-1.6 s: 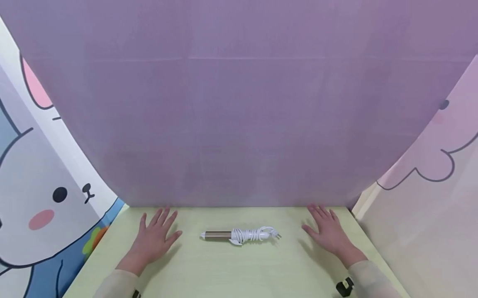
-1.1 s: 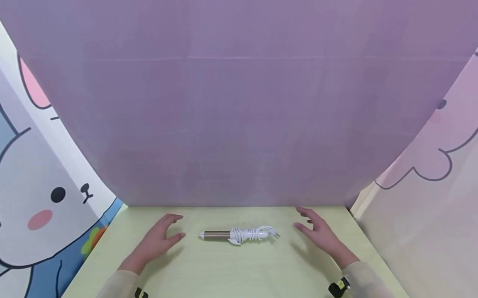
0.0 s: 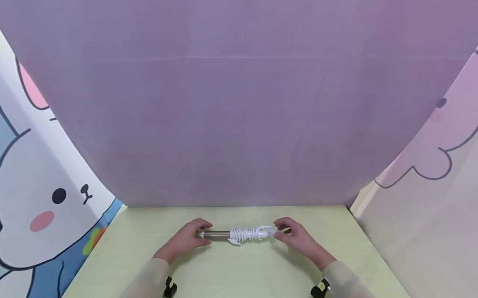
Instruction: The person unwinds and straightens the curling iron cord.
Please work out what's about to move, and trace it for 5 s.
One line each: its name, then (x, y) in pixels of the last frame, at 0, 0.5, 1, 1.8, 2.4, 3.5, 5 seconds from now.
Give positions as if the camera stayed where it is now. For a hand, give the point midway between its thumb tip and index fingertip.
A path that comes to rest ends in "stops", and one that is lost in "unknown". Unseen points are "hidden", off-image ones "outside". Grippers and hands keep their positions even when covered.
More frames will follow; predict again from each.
left hand: (210, 235) (213, 236) (217, 238) (218, 235) (218, 233) (217, 235) (221, 239)

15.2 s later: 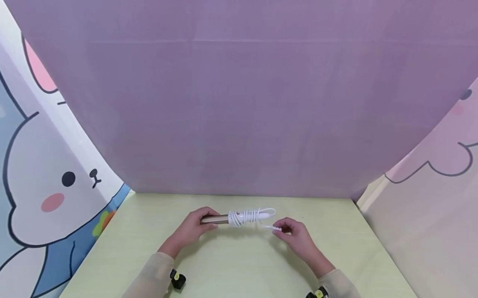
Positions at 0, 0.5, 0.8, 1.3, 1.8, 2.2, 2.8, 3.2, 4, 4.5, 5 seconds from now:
left hand: (217, 222) (217, 226) (217, 228) (213, 222) (210, 220) (211, 221) (211, 222) (212, 222) (213, 225) (210, 222) (208, 218)
right hand: (272, 231) (275, 221) (276, 216) (274, 238) (276, 236) (283, 231) (280, 219) (270, 213) (269, 211) (270, 218) (266, 234)

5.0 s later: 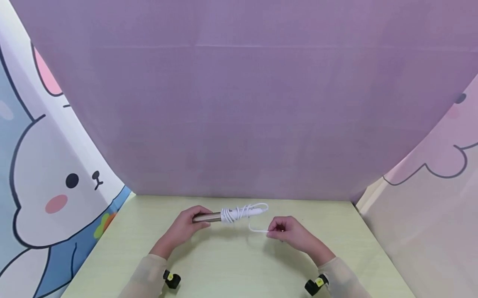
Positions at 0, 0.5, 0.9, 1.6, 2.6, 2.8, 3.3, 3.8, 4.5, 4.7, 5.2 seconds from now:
right hand: (267, 235) (270, 219) (272, 217) (274, 235) (277, 236) (271, 233) (263, 228) (265, 223) (270, 219) (268, 213) (264, 228)

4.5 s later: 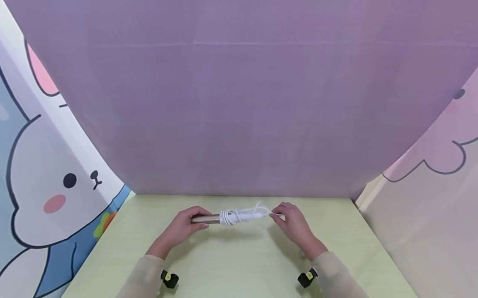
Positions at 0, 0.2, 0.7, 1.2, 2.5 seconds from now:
right hand: (269, 216) (267, 211) (263, 226) (264, 229) (273, 224)

